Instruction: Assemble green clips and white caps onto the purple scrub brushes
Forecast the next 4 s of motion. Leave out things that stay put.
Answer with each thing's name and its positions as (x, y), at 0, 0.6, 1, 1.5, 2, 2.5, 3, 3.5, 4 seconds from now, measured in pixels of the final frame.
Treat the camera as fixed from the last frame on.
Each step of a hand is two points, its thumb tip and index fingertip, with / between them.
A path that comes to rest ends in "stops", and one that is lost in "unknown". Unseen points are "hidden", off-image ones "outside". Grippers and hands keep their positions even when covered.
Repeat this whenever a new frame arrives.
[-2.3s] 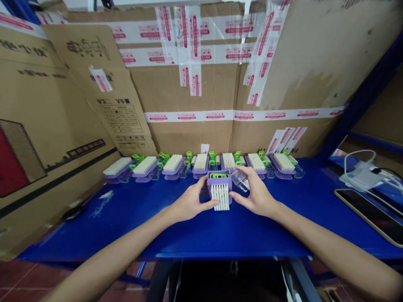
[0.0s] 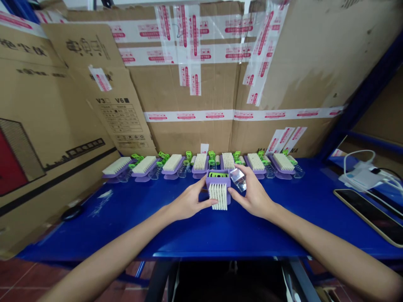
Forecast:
clear plastic cover: (238, 180) (238, 178) (238, 179) (239, 177) (242, 171) (245, 169) (245, 165) (237, 183) (238, 190)
left hand: (216, 201)/(217, 180) (216, 200)/(219, 176) (216, 199)/(220, 176) (215, 197)/(218, 175) (216, 202)/(208, 167) stops
right hand: (230, 188)/(234, 164) (230, 188)/(234, 164) (230, 188)/(234, 163) (231, 187)/(235, 163) (241, 177)/(239, 158) (250, 170)/(241, 159) (251, 168)/(244, 158) (233, 186)/(231, 178) (237, 179)/(238, 178)

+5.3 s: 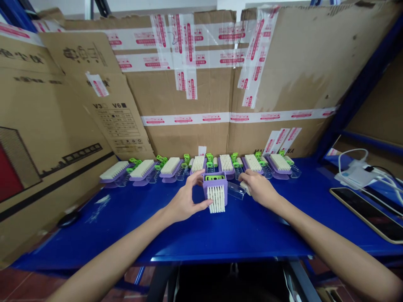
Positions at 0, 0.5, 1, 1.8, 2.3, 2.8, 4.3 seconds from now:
white oblong cap: (245, 187) (245, 188) (243, 186) (235, 175) (234, 178) (232, 170) (215, 178)
left hand: (210, 201)/(202, 170) (209, 200)/(202, 170) (209, 200)/(202, 170) (209, 200)/(203, 171) (209, 202)/(204, 172) (211, 206)/(206, 175) (208, 188)/(207, 177)
right hand: (249, 183)/(240, 183) (245, 184)/(240, 186) (244, 187)/(238, 186) (237, 178)/(231, 170) (236, 174)/(234, 176) (236, 175)/(232, 168) (221, 177)/(219, 170)

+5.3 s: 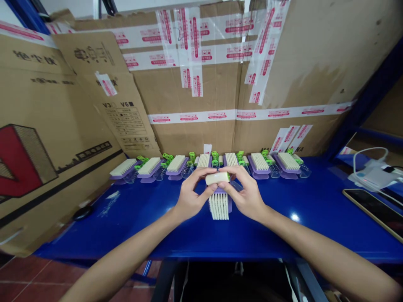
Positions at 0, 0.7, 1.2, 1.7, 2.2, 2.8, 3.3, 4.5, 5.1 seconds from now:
right hand: (221, 182)/(219, 172) (227, 180)/(228, 173) (226, 180)/(228, 174) (221, 181)/(225, 178) (226, 180)/(227, 179) (226, 181)/(231, 182) (225, 181)/(224, 178) (224, 184)/(220, 178) (226, 185)/(219, 178)

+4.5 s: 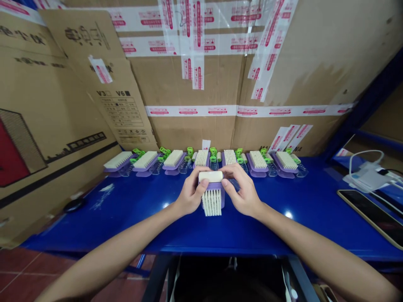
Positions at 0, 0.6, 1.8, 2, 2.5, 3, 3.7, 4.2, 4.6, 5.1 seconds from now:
purple scrub brush with white bristles: (212, 196) (212, 197) (213, 196) (213, 196) (212, 196) (211, 196) (212, 197) (211, 191) (210, 186) (211, 185)
white oblong cap: (211, 176) (211, 176) (213, 176) (212, 177) (212, 176) (211, 177) (211, 177) (209, 172) (207, 168) (209, 168)
left hand: (207, 179)/(210, 174) (206, 181)/(209, 173) (210, 185)/(212, 173) (210, 185)/(212, 173) (209, 184)/(210, 174) (209, 184)/(211, 174) (209, 184)/(211, 172) (207, 179)/(208, 169) (205, 174)/(204, 164) (203, 172)/(201, 163)
right hand: (223, 180)/(219, 175) (224, 181)/(217, 174) (218, 184)/(214, 174) (219, 185)/(213, 176) (218, 185)/(214, 174) (218, 184)/(214, 175) (218, 185)/(215, 173) (228, 172)/(223, 164) (223, 182)/(223, 176) (228, 187)/(227, 178)

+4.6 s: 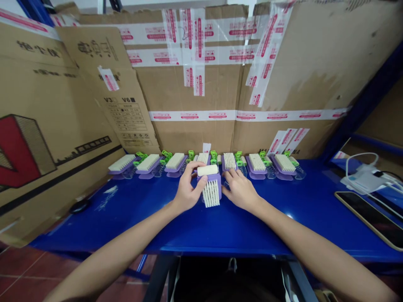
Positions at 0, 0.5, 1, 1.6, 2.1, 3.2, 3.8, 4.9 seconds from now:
clear plastic cover: (225, 186) (227, 185) (229, 172) (231, 171) (230, 171) (223, 166) (217, 165) (216, 170)
white oblong cap: (208, 170) (210, 170) (211, 170) (210, 173) (211, 172) (211, 173) (218, 171) (217, 171)
right hand: (223, 184)/(224, 178) (228, 188)/(227, 180) (227, 177)/(228, 167) (227, 175)/(233, 159) (226, 177)/(232, 160) (226, 179)/(223, 157) (226, 176)/(224, 159) (225, 178)/(227, 160)

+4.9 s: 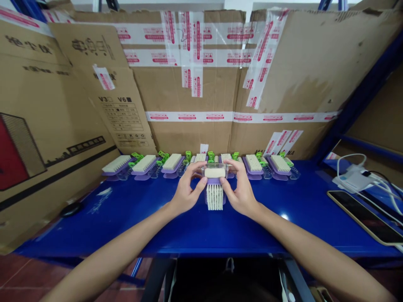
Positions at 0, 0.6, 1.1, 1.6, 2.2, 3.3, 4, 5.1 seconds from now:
purple scrub brush with white bristles: (215, 190) (215, 190) (215, 191) (215, 190) (214, 189) (212, 186) (212, 185) (210, 183)
left hand: (205, 178)/(205, 164) (206, 179)/(205, 166) (206, 178)/(206, 165) (205, 183)/(206, 165) (204, 181)/(204, 165) (214, 192)/(203, 158) (209, 184)/(208, 168) (214, 191)/(208, 169)
right hand: (222, 179)/(225, 161) (221, 180)/(220, 164) (220, 180)/(221, 164) (221, 182)/(219, 165) (222, 180)/(218, 163) (220, 177)/(220, 173) (213, 186)/(218, 167) (209, 201)/(214, 178)

